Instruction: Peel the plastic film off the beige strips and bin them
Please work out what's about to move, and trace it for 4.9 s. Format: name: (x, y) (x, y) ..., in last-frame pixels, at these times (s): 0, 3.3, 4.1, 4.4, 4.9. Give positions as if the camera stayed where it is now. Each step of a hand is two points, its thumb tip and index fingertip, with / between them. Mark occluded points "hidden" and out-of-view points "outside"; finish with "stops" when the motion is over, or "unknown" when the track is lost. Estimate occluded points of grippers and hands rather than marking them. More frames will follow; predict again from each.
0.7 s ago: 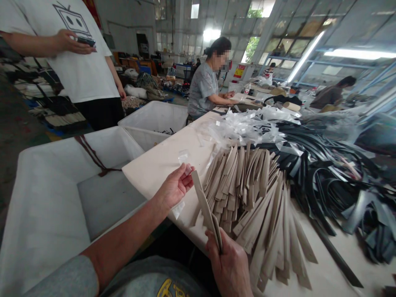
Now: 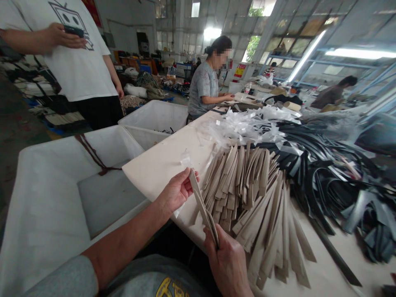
bunch of beige strips: (210, 224) (281, 241) (218, 198) (221, 199) (213, 201)
clear plastic film sleeve: hidden (208, 157) (226, 164) (230, 165) (198, 183)
left hand: (190, 167)/(191, 170) (209, 165)/(206, 167) outside (194, 200)/(196, 183) (191, 202)/(192, 208)
right hand: (209, 232)/(207, 241) (272, 228)/(253, 223) (206, 181)/(201, 188) (208, 185)/(204, 194) (206, 177)/(200, 192)

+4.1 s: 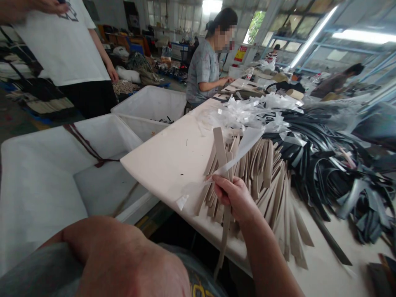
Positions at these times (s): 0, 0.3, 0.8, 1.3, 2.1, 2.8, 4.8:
bunch of beige strips: (226, 191) (230, 193) (220, 194) (219, 218) (211, 212) (209, 203) hidden
clear plastic film sleeve: (235, 157) (240, 158) (204, 176) (179, 162) (184, 161) (185, 155) hidden
right hand: (214, 174)/(207, 181) (216, 179)/(211, 188) (213, 170)/(206, 185) (212, 205)/(202, 215) (204, 202)/(196, 211) (201, 195)/(194, 206) unknown

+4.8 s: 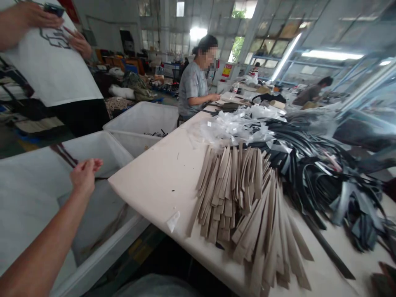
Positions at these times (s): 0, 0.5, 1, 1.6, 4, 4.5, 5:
bunch of beige strips: hidden hidden (367, 290) (347, 195) hidden (219, 230) (224, 198)
small bundle of beige strips: hidden (206, 169) (197, 167) (185, 122) hidden hidden hidden
clear plastic film sleeve: hidden hidden hidden hidden (198, 149) (195, 207) (202, 202)
left hand: (96, 160)/(100, 164) (206, 179)/(207, 164) (206, 164)/(202, 163) (197, 122)/(190, 120) (197, 155)/(196, 155) (187, 209)/(195, 209) unknown

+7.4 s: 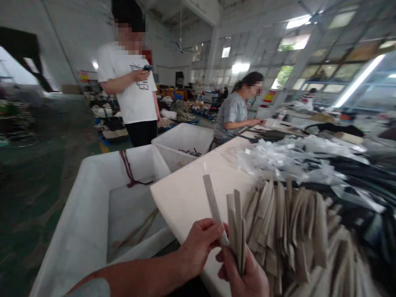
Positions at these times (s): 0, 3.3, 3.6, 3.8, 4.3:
bunch of beige strips: (236, 243) hidden outside (304, 292) (289, 221)
clear plastic film sleeve: hidden (238, 187) (238, 199) (234, 206) (238, 207)
left hand: (223, 218)/(226, 227) (238, 190)/(232, 192) (238, 210)/(231, 208) (239, 218)/(232, 217) (226, 204)/(218, 203)

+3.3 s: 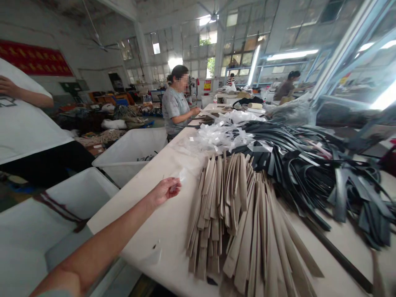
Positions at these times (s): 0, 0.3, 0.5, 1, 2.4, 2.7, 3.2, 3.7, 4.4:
bunch of beige strips: hidden (296, 272) (221, 243) (207, 191) (208, 272) (210, 267) (205, 271) (195, 249) (189, 241)
single beige strip: hidden hidden hidden hidden (185, 251) (189, 247) (186, 245) (179, 235) (173, 222)
clear plastic film sleeve: (181, 177) (175, 190) (170, 199) (176, 197) (154, 206) (158, 208) (158, 209) (152, 205) (165, 207)
left hand: (181, 179)/(178, 183) (174, 201)/(172, 201) (174, 208)/(173, 210) (168, 200)/(165, 201) (158, 205)/(163, 204) (162, 212)/(169, 211) (162, 210)/(168, 210) (158, 212)/(164, 208) (172, 228)/(178, 232)

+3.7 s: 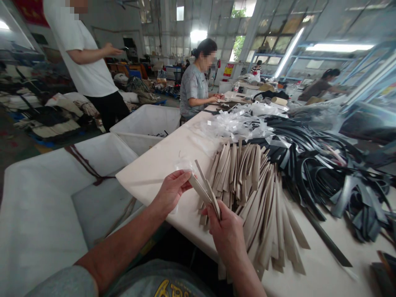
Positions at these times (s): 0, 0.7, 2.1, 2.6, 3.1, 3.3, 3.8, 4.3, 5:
bunch of beige strips: (213, 208) (211, 201) (200, 204) (249, 215) (312, 229) (279, 233) (215, 211) (201, 194) (211, 223)
single beige strip: (203, 195) (198, 185) (180, 191) (89, 165) hidden hidden hidden hidden hidden
clear plastic film sleeve: (184, 168) (193, 172) (170, 173) (89, 160) hidden hidden hidden hidden hidden
clear plastic film sleeve: hidden hidden hidden (193, 172) (193, 172) (198, 179) (194, 187) (187, 204) (177, 178)
left hand: (190, 174)/(191, 173) (200, 188)/(202, 193) (172, 177)/(176, 173) (95, 172)/(96, 171) (166, 168)/(168, 165) (198, 192)/(205, 187) (186, 194)/(193, 192) (183, 204)/(186, 208) (175, 166)/(175, 171)
right hand: (209, 205)/(206, 215) (202, 199)/(198, 210) (190, 197)/(186, 200) unknown

